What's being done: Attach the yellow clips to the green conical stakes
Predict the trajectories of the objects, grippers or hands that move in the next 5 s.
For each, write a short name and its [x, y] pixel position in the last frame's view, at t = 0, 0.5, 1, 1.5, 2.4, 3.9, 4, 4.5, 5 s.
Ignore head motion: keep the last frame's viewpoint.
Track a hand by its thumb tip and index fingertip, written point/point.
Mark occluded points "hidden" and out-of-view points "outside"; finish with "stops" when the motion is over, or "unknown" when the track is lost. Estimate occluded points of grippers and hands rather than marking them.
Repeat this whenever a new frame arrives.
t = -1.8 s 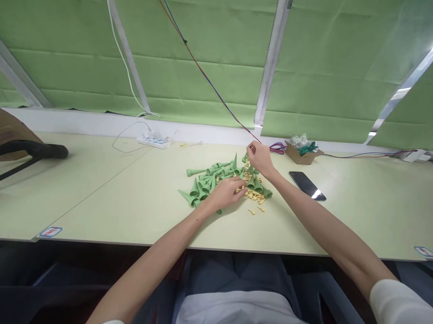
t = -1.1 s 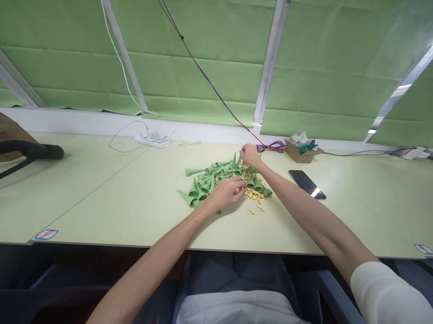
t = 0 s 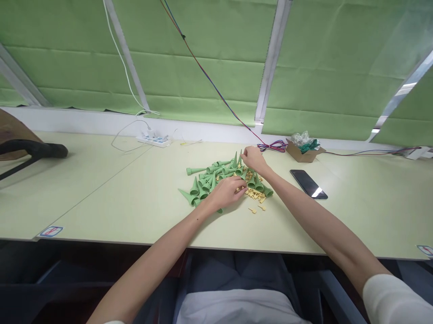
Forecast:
left hand: [246, 188]/[245, 192] [244, 187]/[244, 191] [244, 186]/[243, 191] [244, 186]/[242, 192] [241, 170]/[237, 176] [240, 191]/[240, 191] [240, 190]/[241, 191] [239, 190]/[240, 191] [241, 184]/[240, 188]
right hand: [242, 155]/[243, 158] [242, 172]/[242, 169] [243, 171]/[242, 170] [245, 169]/[245, 169] [242, 182]/[245, 181] [245, 189]/[246, 191] [247, 186]/[247, 189] [248, 182]/[248, 185] [255, 212]/[264, 204]

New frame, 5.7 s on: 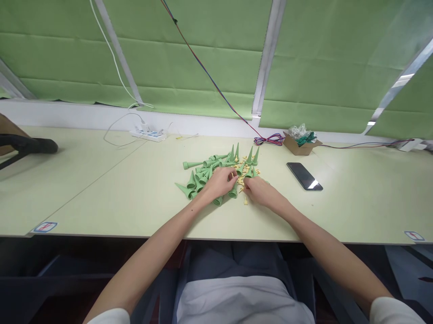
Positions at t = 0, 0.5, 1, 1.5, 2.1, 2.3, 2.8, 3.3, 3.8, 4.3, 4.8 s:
left hand: [237, 177]/[237, 181] [237, 177]/[236, 182] [236, 176]/[236, 180] [237, 176]/[236, 181] [237, 175]/[236, 179] [238, 176]/[241, 171] [238, 175]/[242, 177] [239, 175]/[240, 180] [239, 179]/[238, 182] [239, 182]/[237, 187] [239, 183]/[237, 190]
right hand: [248, 189]/[248, 192] [245, 200]/[246, 201] [245, 170]/[246, 172] [248, 180]/[250, 181] [250, 176]/[251, 180] [245, 174]/[247, 179] [244, 172]/[246, 178] [241, 175]/[243, 179] [245, 170]/[245, 173] stops

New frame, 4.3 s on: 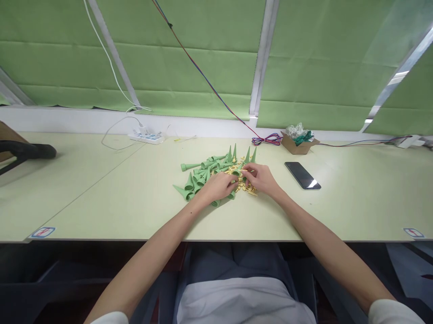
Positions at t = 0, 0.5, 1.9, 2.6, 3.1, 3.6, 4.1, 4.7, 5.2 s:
left hand: [237, 183]/[235, 188] [237, 184]/[235, 190] [233, 170]/[234, 171] [233, 170]/[235, 171] [234, 171]/[236, 171] [235, 170]/[235, 160] [238, 173]/[233, 174] [236, 174]/[240, 169] [240, 164]/[234, 178]
right hand: [242, 172]/[243, 175] [242, 172]/[243, 176] [239, 176]/[238, 179] [239, 177]/[239, 181] [238, 177]/[239, 181] [240, 172]/[241, 176] [241, 170]/[241, 175] [240, 167]/[244, 171] [244, 164]/[246, 166]

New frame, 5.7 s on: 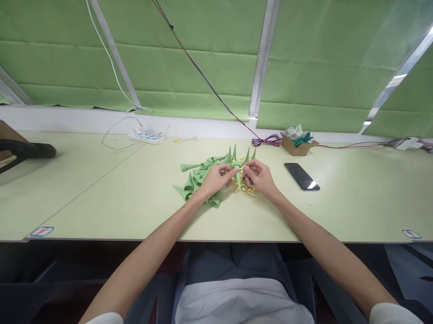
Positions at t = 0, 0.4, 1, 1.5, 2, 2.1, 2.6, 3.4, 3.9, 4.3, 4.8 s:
green conical stake: [238, 175] [237, 174] [238, 166] [238, 166] [236, 172] [236, 172] [237, 169] [238, 171] [238, 175] [238, 168] [234, 173]
left hand: [241, 171]/[234, 177] [240, 172]/[233, 173] [236, 171]/[235, 166] [233, 159]/[233, 176] [239, 165]/[235, 178] [240, 167]/[234, 177] [240, 172]/[235, 176] [239, 166]/[233, 181] [242, 173]/[232, 179] [241, 173]/[235, 170] [236, 161]/[234, 176]
right hand: [242, 166]/[246, 169] [242, 167]/[246, 172] [240, 167]/[242, 173] [242, 166]/[243, 170] [240, 169]/[241, 175] [240, 169]/[241, 176] [240, 167]/[249, 179] [242, 168]/[244, 176] [243, 167]/[248, 177] [242, 165]/[250, 176] [241, 170]/[242, 177]

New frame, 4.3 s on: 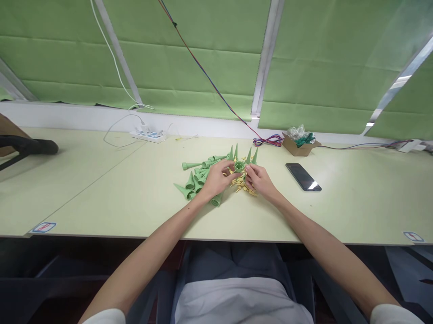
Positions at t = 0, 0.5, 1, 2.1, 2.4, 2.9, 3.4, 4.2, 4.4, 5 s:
left hand: [243, 172]/[237, 169] [238, 160]/[235, 176] [241, 168]/[235, 175] [244, 170]/[235, 179] [245, 175]/[235, 178] [239, 173]/[237, 167] [242, 166]/[237, 174] [239, 171]/[239, 168] [238, 167]/[236, 172] [243, 172]/[236, 178]

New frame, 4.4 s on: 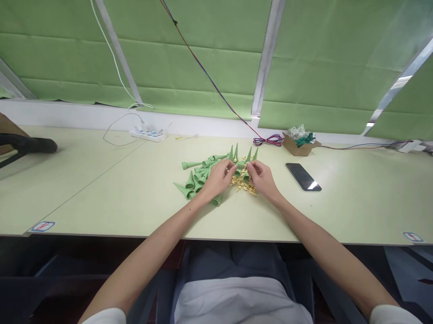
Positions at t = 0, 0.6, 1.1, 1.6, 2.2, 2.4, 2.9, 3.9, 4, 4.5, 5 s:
green conical stake: [239, 165] [242, 174] [240, 164] [240, 170] [240, 171] [241, 168] [240, 165] [241, 169] [240, 168] [239, 163] [238, 170]
left hand: [238, 166]/[236, 171] [244, 172]/[236, 177] [241, 170]/[237, 168] [242, 164]/[242, 178] [243, 173]/[237, 178] [242, 173]/[238, 177] [236, 165]/[234, 167] [245, 175]/[239, 168] [244, 174]/[239, 168] [242, 168]/[236, 170] [240, 163]/[238, 175]

